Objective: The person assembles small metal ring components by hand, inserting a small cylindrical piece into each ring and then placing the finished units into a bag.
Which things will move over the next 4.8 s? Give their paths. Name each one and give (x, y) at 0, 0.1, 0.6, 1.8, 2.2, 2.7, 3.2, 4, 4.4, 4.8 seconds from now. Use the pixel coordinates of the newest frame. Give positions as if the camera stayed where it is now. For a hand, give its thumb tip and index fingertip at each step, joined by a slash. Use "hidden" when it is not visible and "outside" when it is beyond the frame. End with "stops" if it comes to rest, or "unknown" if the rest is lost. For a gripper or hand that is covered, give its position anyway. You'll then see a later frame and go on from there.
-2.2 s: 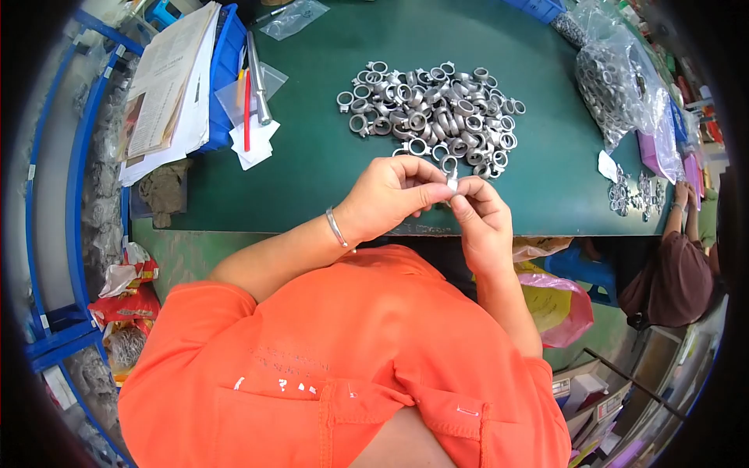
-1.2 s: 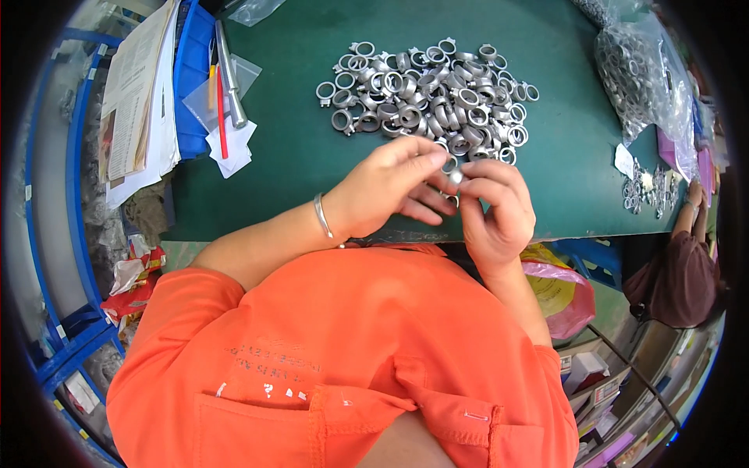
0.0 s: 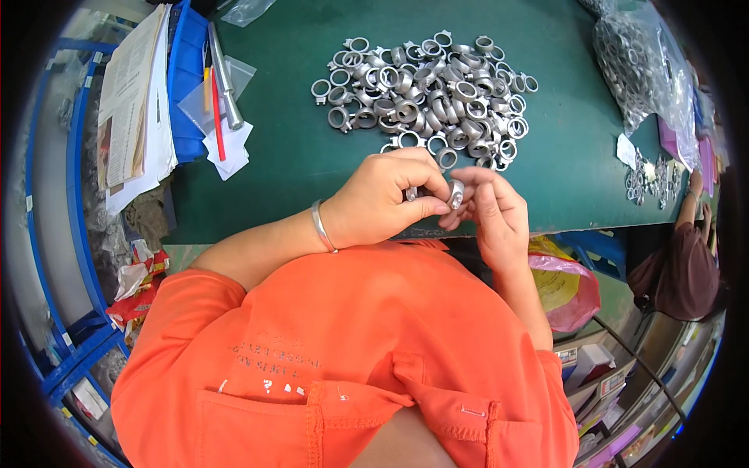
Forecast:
silver metal ring: hidden hidden (450, 161) (451, 183) hidden hidden hidden hidden hidden hidden
silver metal ring: hidden hidden hidden hidden (486, 145) (451, 165) (456, 164) hidden hidden hidden
silver metal ring: hidden hidden hidden hidden hidden hidden hidden (461, 140) (446, 167) (449, 173)
handful of metal rings: hidden (408, 179) (399, 203) (407, 182) (404, 204) (400, 170) (397, 166) (395, 202) (403, 172) (402, 182)
left hand: (444, 204)/(444, 196) (444, 190)/(444, 179) (425, 185)/(424, 190) (432, 190)/(439, 179) (432, 181)/(432, 188) (442, 179)/(443, 176) (428, 173)/(426, 157) (426, 184)/(425, 186) (437, 184)/(435, 180) (431, 197)/(435, 188)
right hand: (459, 202)/(459, 184) (463, 203)/(475, 175) (466, 174)/(459, 164) (461, 183)/(455, 161) (481, 144)/(485, 128) (454, 178)/(459, 170) (461, 178)/(474, 148) (472, 143)/(473, 130) (463, 173)/(462, 163) (454, 183)/(447, 158)

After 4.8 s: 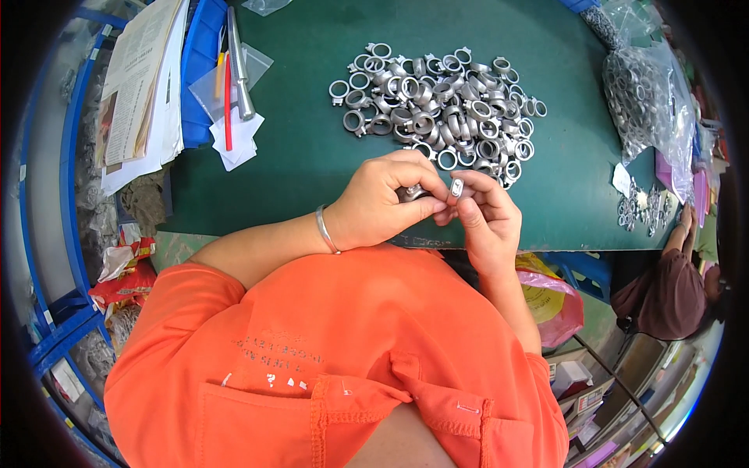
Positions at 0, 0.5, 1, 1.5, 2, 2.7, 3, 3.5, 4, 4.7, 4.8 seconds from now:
silver metal ring: (456, 187) (422, 215) hidden hidden hidden hidden hidden hidden hidden hidden hidden
silver metal ring: hidden hidden (444, 183) (446, 193) (454, 195) (442, 199) (439, 197) (441, 193) (438, 194) (452, 190) (446, 193)
handful of metal rings: (411, 192) (397, 217) (397, 187) (402, 203) (406, 204) (403, 201) (403, 202) (402, 200) (401, 203) (405, 199) (408, 199)
left hand: (437, 208)/(442, 200) (426, 188)/(440, 194) (431, 192)/(429, 187) (434, 196)/(437, 197) (431, 190)/(437, 194) (427, 185)/(430, 191) (426, 182)/(432, 192) (425, 182)/(429, 189) (429, 195)/(430, 198) (433, 190)/(432, 192) (436, 195)/(435, 197)
right hand: (461, 198)/(455, 173) (435, 226)/(445, 214) (450, 200)/(450, 192) (435, 210)/(453, 178) (441, 207)/(463, 186) (433, 209)/(458, 200) (433, 207)/(456, 196) (434, 210)/(447, 188) (435, 210)/(437, 186) (451, 208)/(467, 177) (444, 212)/(452, 189)

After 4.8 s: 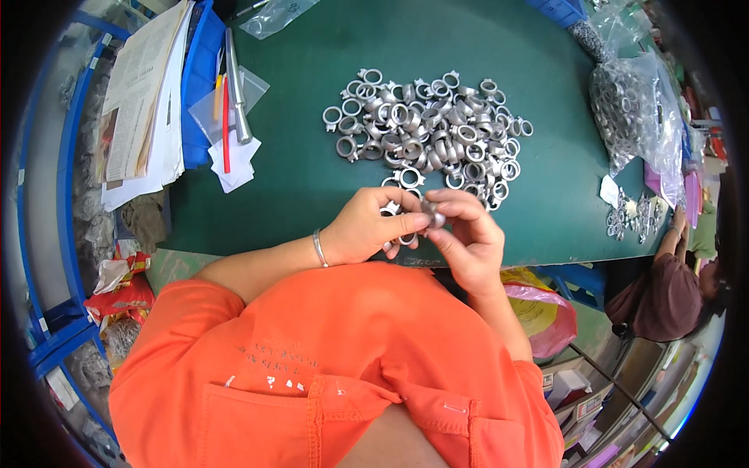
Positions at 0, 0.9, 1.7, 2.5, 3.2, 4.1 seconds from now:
handful of metal rings: (398, 221) (394, 180) hidden hidden hidden hidden
left hand: (424, 217)/(424, 219) (431, 175)/(431, 170) (425, 191)/(432, 184) (401, 202)/(403, 197) (417, 233)/(421, 224) (383, 193)/(391, 204)
right hand: (432, 234)/(439, 211) (511, 155)/(474, 148) (543, 315)/(550, 314) (412, 226)/(421, 211) (447, 225)/(451, 204) (417, 215)/(421, 202)

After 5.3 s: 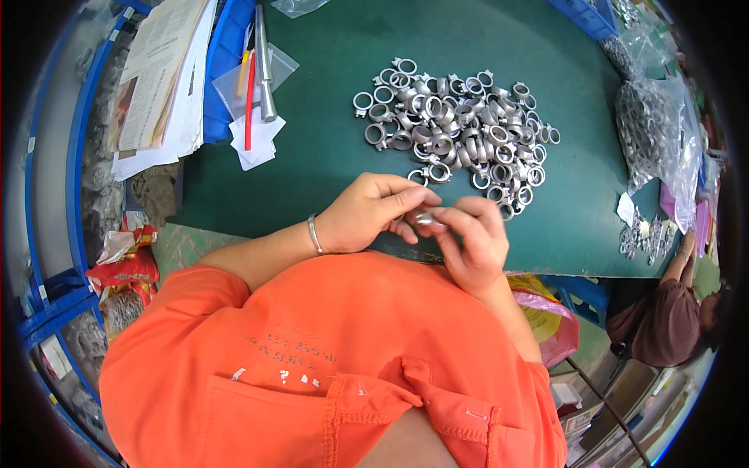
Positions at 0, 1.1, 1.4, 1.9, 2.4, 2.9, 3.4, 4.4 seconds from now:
silver metal ring: hidden hidden hidden (436, 189) (446, 202) hidden hidden hidden
silver metal ring: hidden hidden hidden hidden hidden (495, 179) (463, 182) (463, 200)
handful of metal rings: hidden (398, 204) (396, 226) (396, 201) (401, 202) (406, 219) (421, 183) (419, 195)
left hand: (420, 191)/(435, 203) (421, 215)/(429, 196) (413, 198)/(414, 216) (424, 192)/(428, 193) (428, 214)/(435, 205) (427, 194)/(429, 202) (452, 194)/(455, 184) (452, 205)/(453, 204)
right hand: (439, 221)/(442, 210) (439, 209)/(445, 191) (452, 193)/(445, 187) (439, 197)/(453, 191) (459, 195)/(450, 179) (484, 168)/(493, 161) (462, 201)/(469, 195) (475, 187)/(460, 189)

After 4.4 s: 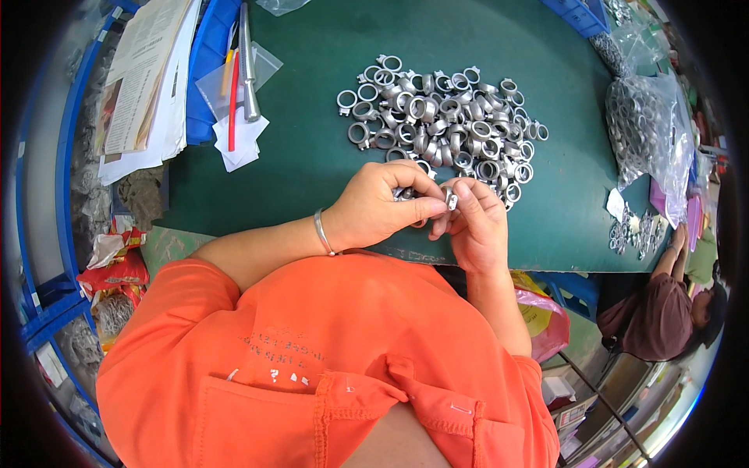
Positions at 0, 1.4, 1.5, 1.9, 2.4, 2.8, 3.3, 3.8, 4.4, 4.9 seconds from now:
silver metal ring: hidden hidden hidden hidden (497, 170) (463, 189) (473, 193) hidden hidden hidden
handful of metal rings: (405, 194) (415, 182) (415, 183) (404, 207) (411, 210) (422, 187) (411, 179) (510, 224) hidden hidden
left hand: (439, 204)/(440, 203) (447, 195)/(448, 186) (447, 197)/(448, 188) (428, 172)/(447, 175) (437, 187)/(435, 190) (452, 202)/(452, 197) (441, 190)/(441, 177) (496, 243)/(507, 223) (400, 84)/(393, 70) (456, 168)/(459, 166)
right hand: (462, 185)/(447, 188) (456, 194)/(462, 188) (459, 193)/(463, 188) (449, 214)/(447, 207) (490, 165)/(496, 150) (470, 188)/(465, 164) (465, 207)/(493, 166) (532, 212)/(522, 197) (550, 273)/(558, 266) (511, 200)/(514, 195)

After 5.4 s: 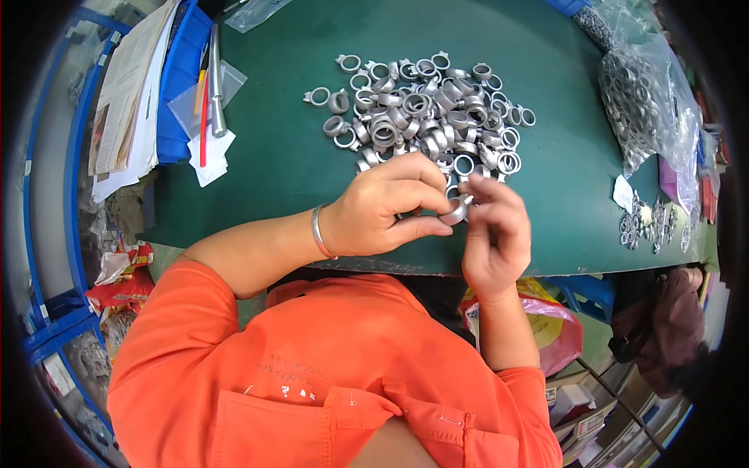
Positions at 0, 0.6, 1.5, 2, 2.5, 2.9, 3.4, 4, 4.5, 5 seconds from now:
silver metal ring: (456, 211) (456, 216) (414, 223) (412, 236) hidden hidden hidden hidden hidden hidden
silver metal ring: hidden hidden (468, 227) (459, 241) hidden hidden hidden hidden hidden hidden
silver metal ring: hidden hidden (449, 198) (449, 198) (449, 201) (424, 218) (430, 237) hidden hidden hidden
silver metal ring: hidden hidden hidden hidden hidden hidden hidden (444, 196) (428, 216) (434, 221)
handful of metal rings: hidden hidden hidden hidden (377, 199) (376, 216) (372, 211) (378, 208) (378, 219) (380, 217)
left hand: (443, 237)/(442, 211) (434, 230)/(444, 220) (447, 244)/(449, 236) (438, 246)/(447, 238) (412, 204)/(416, 206) (411, 232)/(413, 220) (403, 207)/(421, 199) (409, 219)/(409, 219) (409, 234)/(414, 225) (408, 229)/(422, 220)
right hand: (473, 205)/(476, 201) (443, 234)/(459, 198) (464, 243)/(472, 239) (465, 244)/(475, 223) (445, 212)/(453, 208) (426, 228)/(430, 221) (421, 246)/(418, 239) (446, 211)/(454, 201) (453, 216)/(452, 194) (425, 235)/(445, 215)

